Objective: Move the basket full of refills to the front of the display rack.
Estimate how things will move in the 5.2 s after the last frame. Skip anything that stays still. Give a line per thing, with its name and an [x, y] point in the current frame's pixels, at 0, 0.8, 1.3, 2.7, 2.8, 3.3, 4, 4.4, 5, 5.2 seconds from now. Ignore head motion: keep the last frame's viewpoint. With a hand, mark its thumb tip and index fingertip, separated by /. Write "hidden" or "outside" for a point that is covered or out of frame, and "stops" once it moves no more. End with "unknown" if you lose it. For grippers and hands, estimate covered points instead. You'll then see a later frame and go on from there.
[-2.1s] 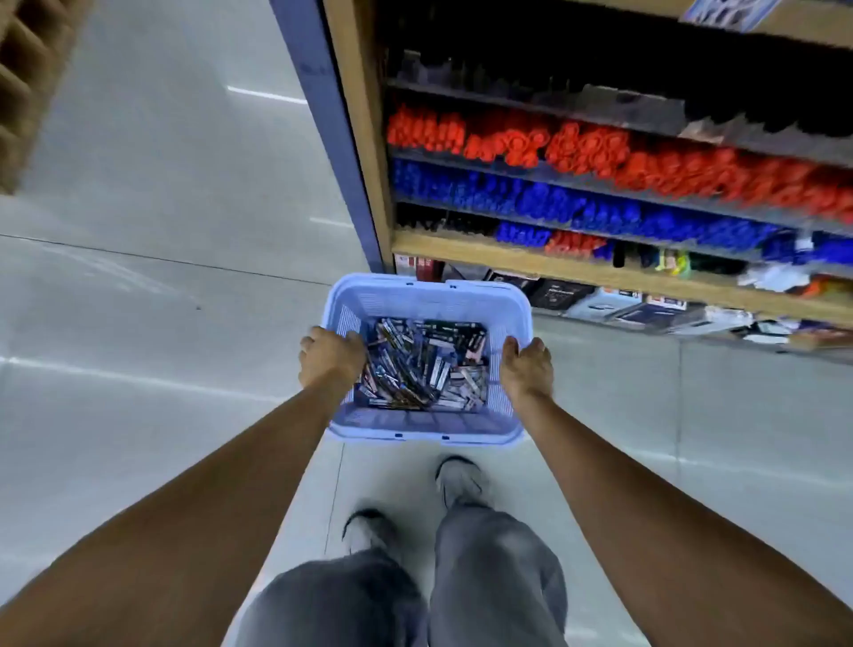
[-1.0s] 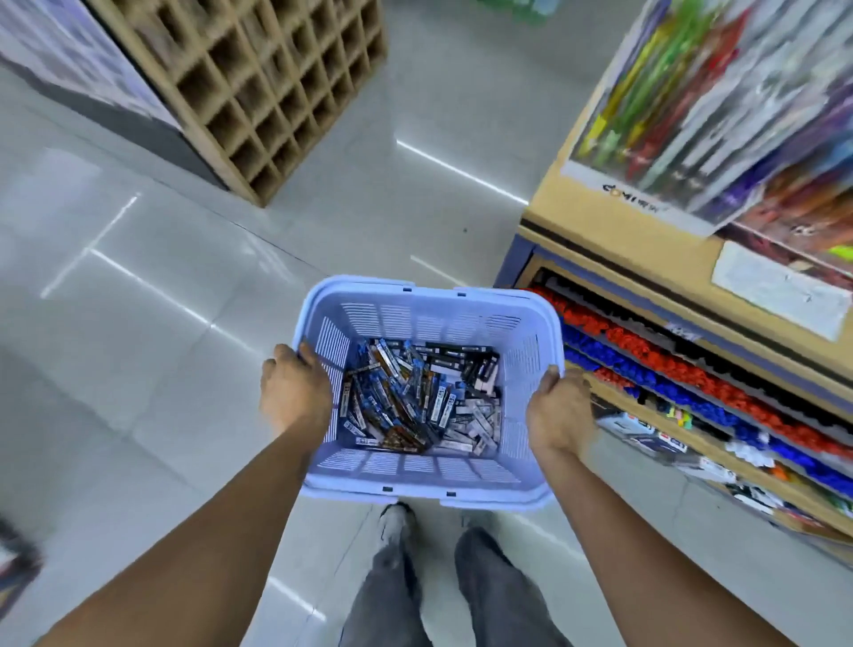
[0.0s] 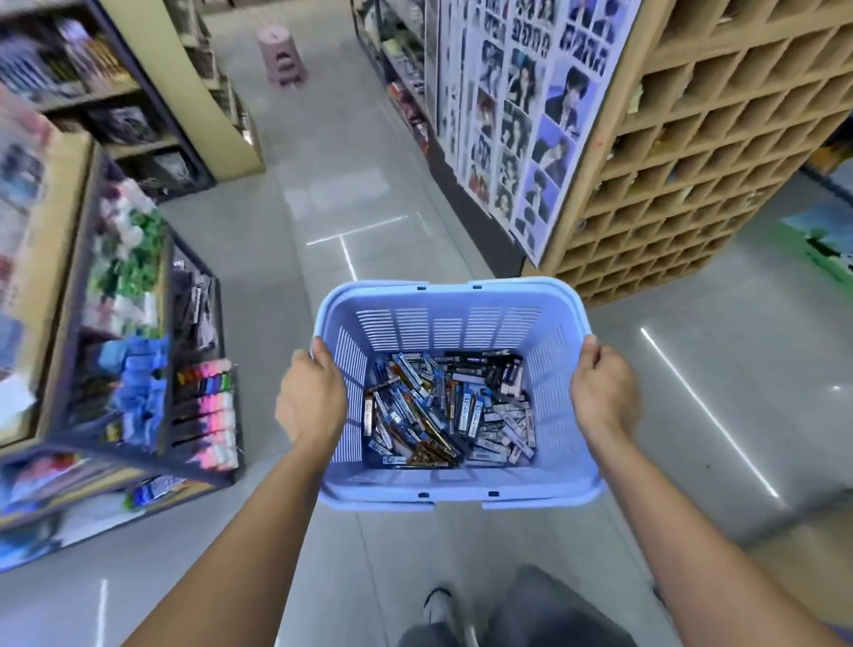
blue plastic basket of refills: [456, 395] [343, 136] [302, 43] outside outside outside outside outside outside outside
left hand: [306, 333]/[314, 364] [243, 102]/[254, 137] [227, 16]/[235, 43] outside outside outside outside outside outside outside
right hand: [590, 330]/[582, 358] [415, 78]/[417, 109] [361, 5]/[363, 28] outside outside outside outside outside outside outside

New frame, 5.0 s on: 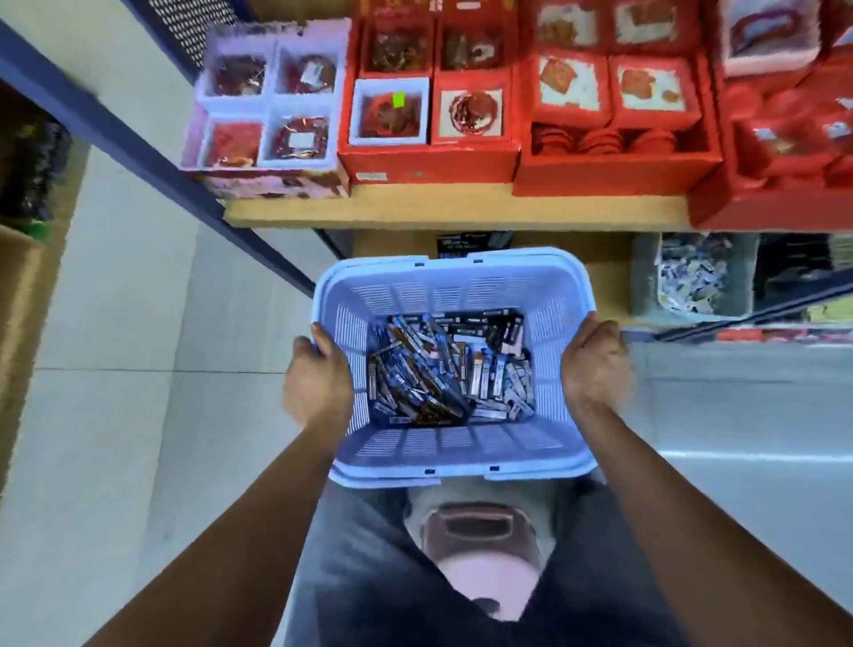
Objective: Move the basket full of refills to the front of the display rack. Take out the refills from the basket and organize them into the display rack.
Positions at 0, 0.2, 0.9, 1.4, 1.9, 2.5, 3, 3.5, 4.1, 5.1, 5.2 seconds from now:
blue plastic basket of refills: [457, 368] [476, 381] [487, 402] stops
handful of lead refill tubes: hidden hidden hidden hidden hidden hidden [459, 382] [452, 388] [465, 382] [466, 345] [464, 338]
left hand: [312, 324]/[322, 358] [358, 338]/[360, 364] [415, 373]/[415, 389] [429, 383]/[418, 381] [460, 402]/[457, 404] [470, 397]/[443, 385] [471, 391]/[458, 392] [460, 391]/[461, 390] [472, 384]/[472, 387] [489, 342]/[487, 342] [488, 334]/[487, 333]
right hand: [601, 317]/[597, 343] [616, 348]/[610, 369] [566, 383]/[565, 396] [541, 390]/[556, 385] [496, 402]/[499, 395] [482, 405]/[485, 384] [477, 398]/[472, 391] [467, 408]/[458, 388] [486, 383]/[484, 378] [481, 332]/[481, 327] [480, 326]/[480, 320]

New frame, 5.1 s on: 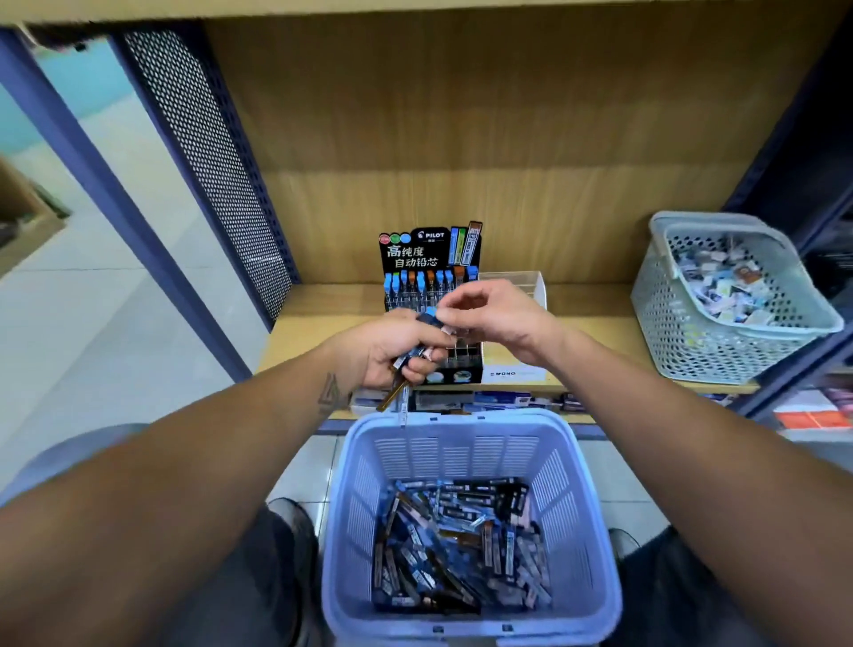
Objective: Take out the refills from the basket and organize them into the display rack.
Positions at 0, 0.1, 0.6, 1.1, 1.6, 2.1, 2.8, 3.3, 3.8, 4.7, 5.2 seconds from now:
handful of lead refill tubes: [413, 350] [409, 334] [396, 309] [395, 306] [356, 297] [366, 298] [373, 309] [392, 347] [403, 360] [442, 360] [444, 358]
blue-capped refill tube: hidden hidden [416, 290] [420, 291] [418, 279] [403, 274] hidden hidden hidden hidden hidden
pale pink refill tube: hidden hidden hidden hidden [369, 271] [379, 271] [391, 286] [423, 321] [431, 328] [480, 373] [501, 320]
left hand: [453, 346]/[448, 340] [450, 327]/[447, 321] [421, 281]/[428, 298] [418, 290]/[420, 285] [369, 278]/[367, 275] [377, 277]/[377, 275] [392, 289]/[393, 290] [413, 326]/[423, 331] [428, 342]/[433, 338] [465, 358]/[459, 355] [463, 343]/[458, 342]
right hand: [437, 318]/[438, 314] [434, 307]/[434, 298] [434, 281]/[427, 274] [433, 283]/[428, 277] [432, 266]/[423, 260] [413, 259]/[401, 258] [418, 271]/[410, 266] [419, 311]/[424, 312] [436, 333]/[435, 316] [477, 381]/[474, 375] [500, 323]/[503, 320]

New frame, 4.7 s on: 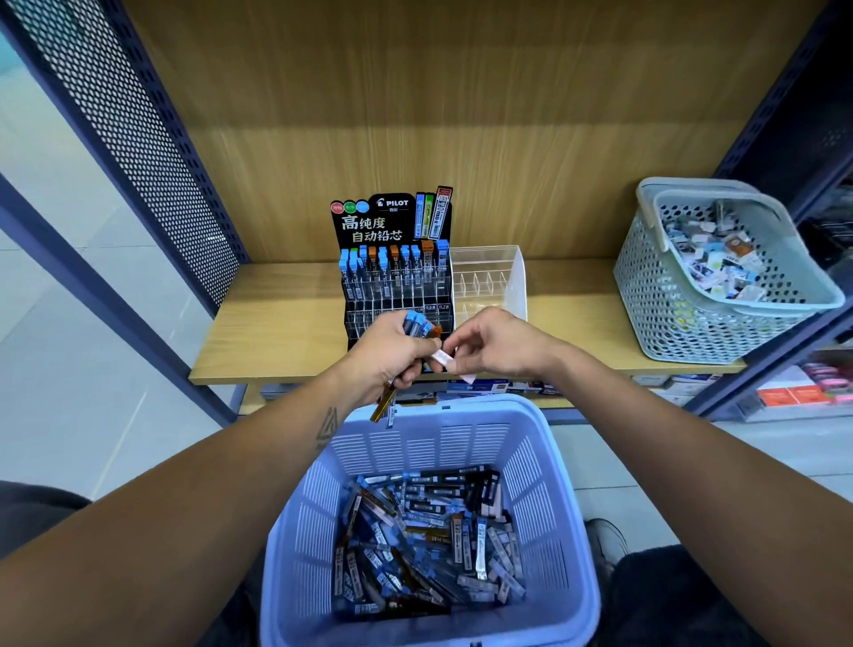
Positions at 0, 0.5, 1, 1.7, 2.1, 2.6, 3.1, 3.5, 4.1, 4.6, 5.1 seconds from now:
handful of lead refill tubes: [408, 350] [410, 348] [406, 352] [394, 351] [367, 358] [361, 365] [338, 354] [330, 368] [356, 366] stops
pale pink refill tube: [452, 364] [476, 301] [461, 342] hidden hidden hidden hidden hidden hidden hidden hidden
brown-capped refill tube: hidden [429, 322] [426, 326] [412, 321] [387, 336] [398, 329] [393, 314] [399, 316] [420, 331] [403, 328] [398, 340]
left hand: [435, 347]/[427, 343] [432, 330]/[427, 329] [430, 334]/[425, 333] [419, 325]/[420, 330] [394, 323]/[404, 339] [390, 349]/[383, 343] [351, 320]/[348, 325] [340, 334]/[340, 339] [369, 328]/[368, 338] [363, 328]/[363, 336] [361, 327]/[361, 338]
right hand: [448, 373]/[445, 366] [474, 304]/[478, 301] [462, 335]/[467, 333] [442, 311]/[435, 311] [404, 318]/[400, 310] [411, 318]/[411, 310] [401, 298]/[400, 289] [405, 302]/[403, 294] [423, 319]/[420, 313] [408, 313]/[405, 307] [399, 331]/[396, 325]

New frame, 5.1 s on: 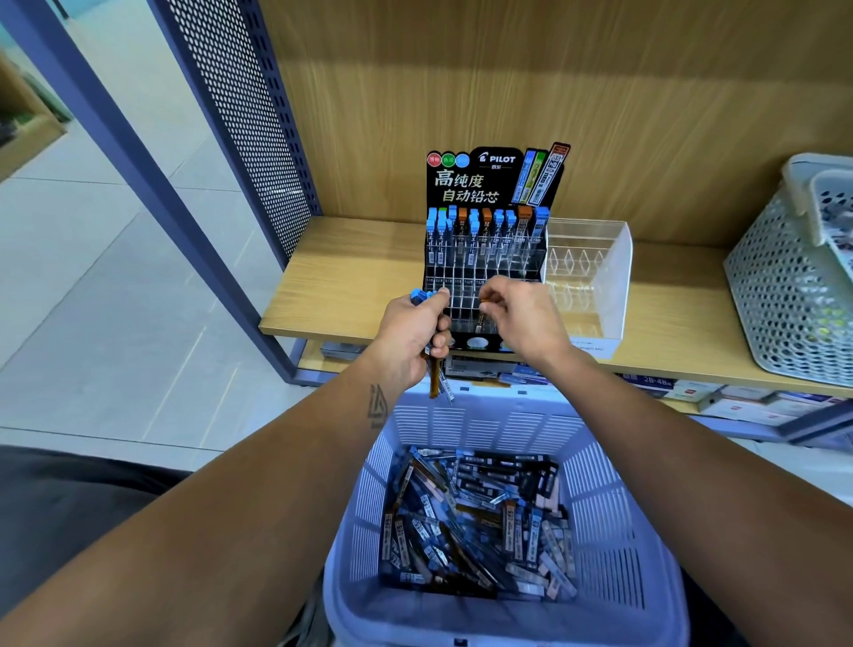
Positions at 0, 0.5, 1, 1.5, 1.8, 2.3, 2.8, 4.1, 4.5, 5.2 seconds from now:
handful of lead refill tubes: [429, 334] [434, 329] [429, 317] [433, 311] [408, 296] [445, 304] [424, 312] [426, 318] [427, 315] [393, 311]
brown-capped refill tube: hidden hidden [452, 359] [463, 333] [483, 330] [484, 314] [517, 297] [489, 298] hidden hidden
blue-capped refill tube: hidden hidden hidden [464, 358] [470, 338] [472, 325] [448, 330] [451, 338] [453, 336] [418, 332]
left hand: [446, 296]/[444, 308] [457, 290]/[450, 300] [448, 285]/[442, 294] [444, 286]/[443, 293] [416, 280]/[417, 283] [471, 303]/[463, 308] [437, 311]/[425, 310] [448, 315]/[443, 321] [455, 311]/[452, 317] [420, 307]/[411, 309]
right hand: [483, 305]/[479, 298] [478, 316]/[472, 324] [459, 372]/[443, 346] [465, 358]/[454, 356] [492, 350]/[473, 348] [480, 328]/[464, 325] [499, 305]/[501, 310] [490, 304]/[492, 299] [466, 300]/[456, 309] [426, 310]/[420, 307]

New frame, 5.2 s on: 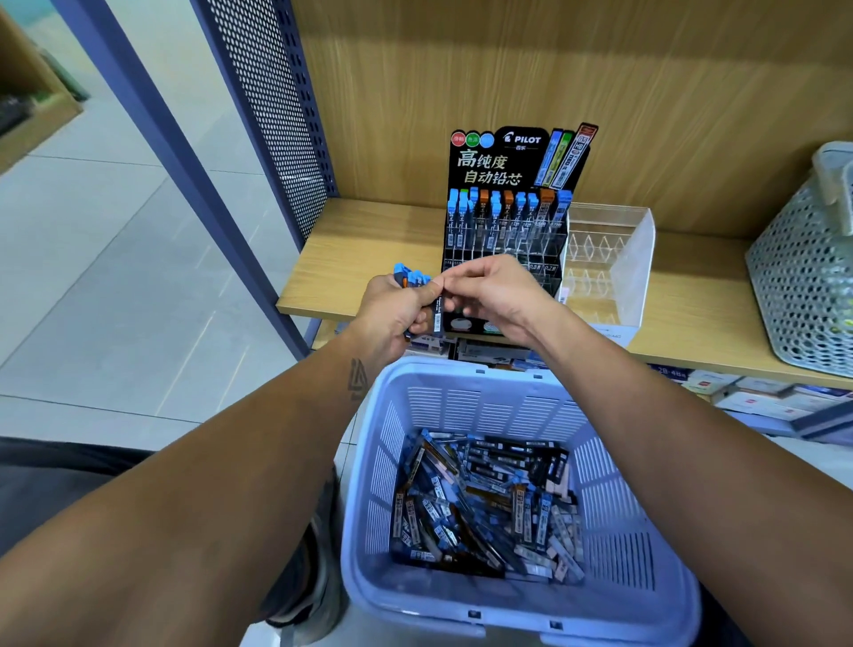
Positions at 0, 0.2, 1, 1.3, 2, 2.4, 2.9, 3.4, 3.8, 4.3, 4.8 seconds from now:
handful of lead refill tubes: [413, 291] [411, 291] [400, 298] [406, 300] [395, 311] [405, 316] [418, 314] [399, 313] [399, 313] [411, 313] [447, 316]
blue-capped refill tube: [437, 312] [437, 312] [447, 283] [445, 289] [445, 293] [445, 293] [445, 293] [445, 293] [445, 293] [445, 293] hidden
blue-capped refill tube: hidden hidden [420, 319] [427, 317] [456, 285] [454, 273] hidden hidden hidden hidden hidden
blue-capped refill tube: hidden hidden hidden hidden hidden [418, 314] [434, 317] [461, 280] [457, 293] [456, 295] hidden
blue-capped refill tube: hidden hidden hidden hidden hidden hidden hidden hidden hidden [419, 307] [464, 317]
left hand: [440, 288]/[431, 289] [437, 287]/[429, 289] [421, 291]/[417, 301] [426, 308]/[428, 305] [415, 302]/[420, 304] [421, 306]/[429, 310] [441, 300]/[445, 306] [417, 301]/[420, 311] [415, 301]/[419, 312] [428, 304]/[438, 308] [469, 311]/[474, 315]
right hand: [447, 291]/[440, 287] [444, 292]/[439, 284] [445, 269]/[449, 263] [450, 276]/[443, 272] [463, 265]/[464, 261] [453, 268]/[453, 262] [442, 285]/[440, 289] [467, 263]/[467, 258] [458, 277]/[454, 275] [475, 281]/[457, 265] [469, 295]/[474, 297]

